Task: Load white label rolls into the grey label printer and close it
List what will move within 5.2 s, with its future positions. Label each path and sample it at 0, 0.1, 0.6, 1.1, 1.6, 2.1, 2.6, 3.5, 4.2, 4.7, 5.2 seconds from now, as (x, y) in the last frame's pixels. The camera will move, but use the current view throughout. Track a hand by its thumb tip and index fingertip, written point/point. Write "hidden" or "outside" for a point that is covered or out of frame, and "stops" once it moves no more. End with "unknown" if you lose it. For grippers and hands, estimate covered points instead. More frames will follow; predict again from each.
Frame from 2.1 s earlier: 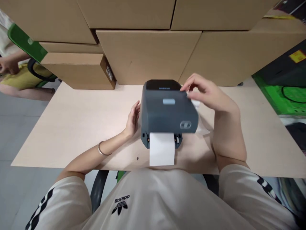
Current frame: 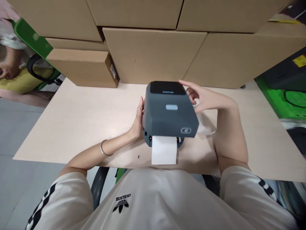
large white label roll: (162, 109) (162, 109) (162, 109) (162, 108) (190, 92) (187, 98) (186, 102) stops
small white label roll: (195, 104) (195, 104) (195, 104) (195, 104) (197, 104) (198, 103) (198, 103) (164, 105) (160, 110) stops
left hand: (143, 105)/(153, 93) (151, 112)/(148, 96) (151, 116)/(147, 98) (149, 117)/(147, 97) (149, 116)/(146, 97) (148, 117)/(146, 97) (148, 117)/(146, 97) (149, 117)/(147, 97) (148, 117)/(147, 97) (152, 117)/(147, 97) (148, 109)/(147, 97)
right hand: (184, 114)/(175, 82) (184, 100)/(178, 85) (178, 80)/(180, 82) (161, 116)/(158, 102) (185, 107)/(187, 85) (185, 107)/(183, 94) (195, 107)/(191, 98) (164, 109)/(159, 105) (169, 128)/(164, 131) (171, 136)/(163, 137) (176, 142)/(180, 145)

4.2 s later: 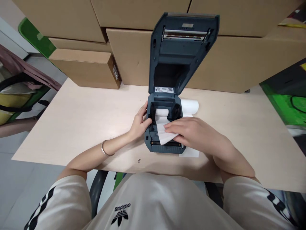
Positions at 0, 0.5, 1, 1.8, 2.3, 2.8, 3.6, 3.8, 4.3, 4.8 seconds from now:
grey label printer: (165, 115) (165, 115) (165, 115) (171, 119) (167, 122) (167, 115) (166, 114) stops
small white label roll: (162, 113) (163, 113) (164, 114) (164, 114) (164, 114) (164, 114) (164, 113) (164, 113) (165, 116) (208, 109)
left hand: (150, 120)/(149, 100) (154, 120)/(149, 99) (150, 112)/(149, 100) (133, 104)/(143, 96) (152, 116)/(148, 98) unknown
right hand: (172, 132)/(166, 136) (173, 141)/(165, 141) (180, 149)/(184, 152) (187, 113)/(171, 88) (178, 133)/(167, 97) (186, 98)/(184, 77) (164, 107)/(163, 106) (160, 116)/(157, 113) (167, 115)/(161, 113) (204, 113)/(204, 109)

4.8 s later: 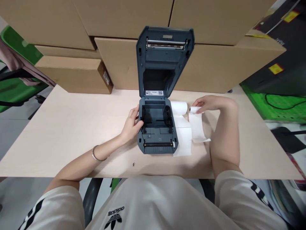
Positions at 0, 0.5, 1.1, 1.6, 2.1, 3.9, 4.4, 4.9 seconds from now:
grey label printer: (157, 116) (156, 117) (156, 116) (157, 116) (157, 116) (158, 124) stops
large white label roll: (179, 108) (179, 108) (193, 117) (156, 107) (155, 114) hidden hidden hidden
small white label roll: (195, 110) (188, 109) stops
right hand: (193, 114)/(193, 109) (180, 103)/(176, 99) (193, 128)/(181, 111) (155, 115)/(152, 100) (151, 121)/(150, 107) (164, 133)/(155, 101) (175, 123)/(163, 97) (174, 120)/(164, 90)

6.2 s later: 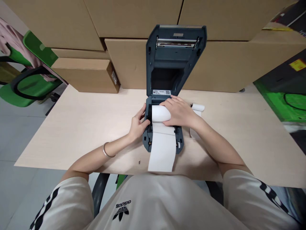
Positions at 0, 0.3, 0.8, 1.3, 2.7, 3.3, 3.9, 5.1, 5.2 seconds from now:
large white label roll: (162, 113) (184, 103) (183, 106) (186, 106) stops
small white label roll: (198, 107) (198, 107) (198, 106) (198, 105) (163, 114) (162, 110) stops
left hand: (148, 121)/(146, 102) (148, 121)/(147, 103) (147, 121)/(147, 102) (147, 120)/(147, 102) (148, 120)/(147, 102) (148, 121)/(147, 102) (154, 120)/(147, 101) (136, 109)/(144, 100) (133, 108)/(143, 99)
right hand: (165, 120)/(159, 108) (184, 117)/(179, 95) (182, 114)/(180, 102) (192, 109)/(192, 105) (161, 107)/(158, 107) (165, 131)/(163, 131) (166, 149)/(160, 141) (208, 66)/(176, 67) (181, 99)/(165, 85)

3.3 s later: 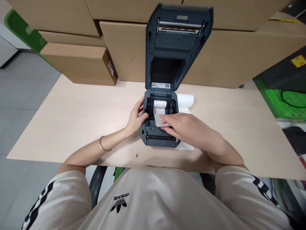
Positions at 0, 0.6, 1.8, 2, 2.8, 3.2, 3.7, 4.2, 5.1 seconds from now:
small white label roll: (160, 104) (161, 103) (161, 104) (161, 104) (161, 104) (161, 104) (160, 104) (162, 109) (197, 101)
left hand: (146, 115)/(145, 96) (152, 114)/(145, 95) (134, 102)/(143, 93) (131, 102)/(141, 92) (149, 112)/(148, 98) (152, 116)/(146, 96) (150, 115)/(145, 95) (147, 114)/(143, 95) (147, 114)/(142, 97)
right hand: (163, 125)/(161, 125) (163, 143)/(157, 135) (211, 56)/(177, 58) (181, 92)/(165, 78) (190, 102)/(179, 78) (184, 81)/(181, 82) (166, 99)/(167, 98) (159, 106)/(160, 106) (192, 105)/(191, 99)

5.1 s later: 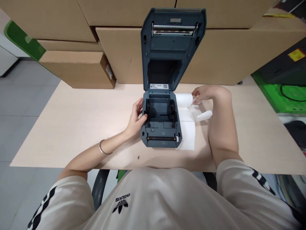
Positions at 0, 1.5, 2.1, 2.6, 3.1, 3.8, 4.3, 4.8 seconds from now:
grey label printer: (161, 111) (161, 111) (160, 112) (161, 111) (161, 111) (163, 117) (162, 116) (164, 110)
large white label roll: (184, 100) (160, 102) (160, 109) stops
left hand: (147, 115)/(141, 99) (146, 116)/(143, 98) (146, 116)/(143, 99) (146, 114)/(142, 98) (138, 108)/(141, 98) (146, 114)/(140, 95) (143, 116)/(143, 97) (134, 89)/(148, 83)
right hand: (192, 104)/(190, 98) (162, 110)/(157, 95) (166, 139)/(158, 131) (172, 135)/(168, 135) (194, 59)/(178, 54) (167, 130)/(155, 92) (183, 126)/(173, 95) (199, 78)/(172, 68)

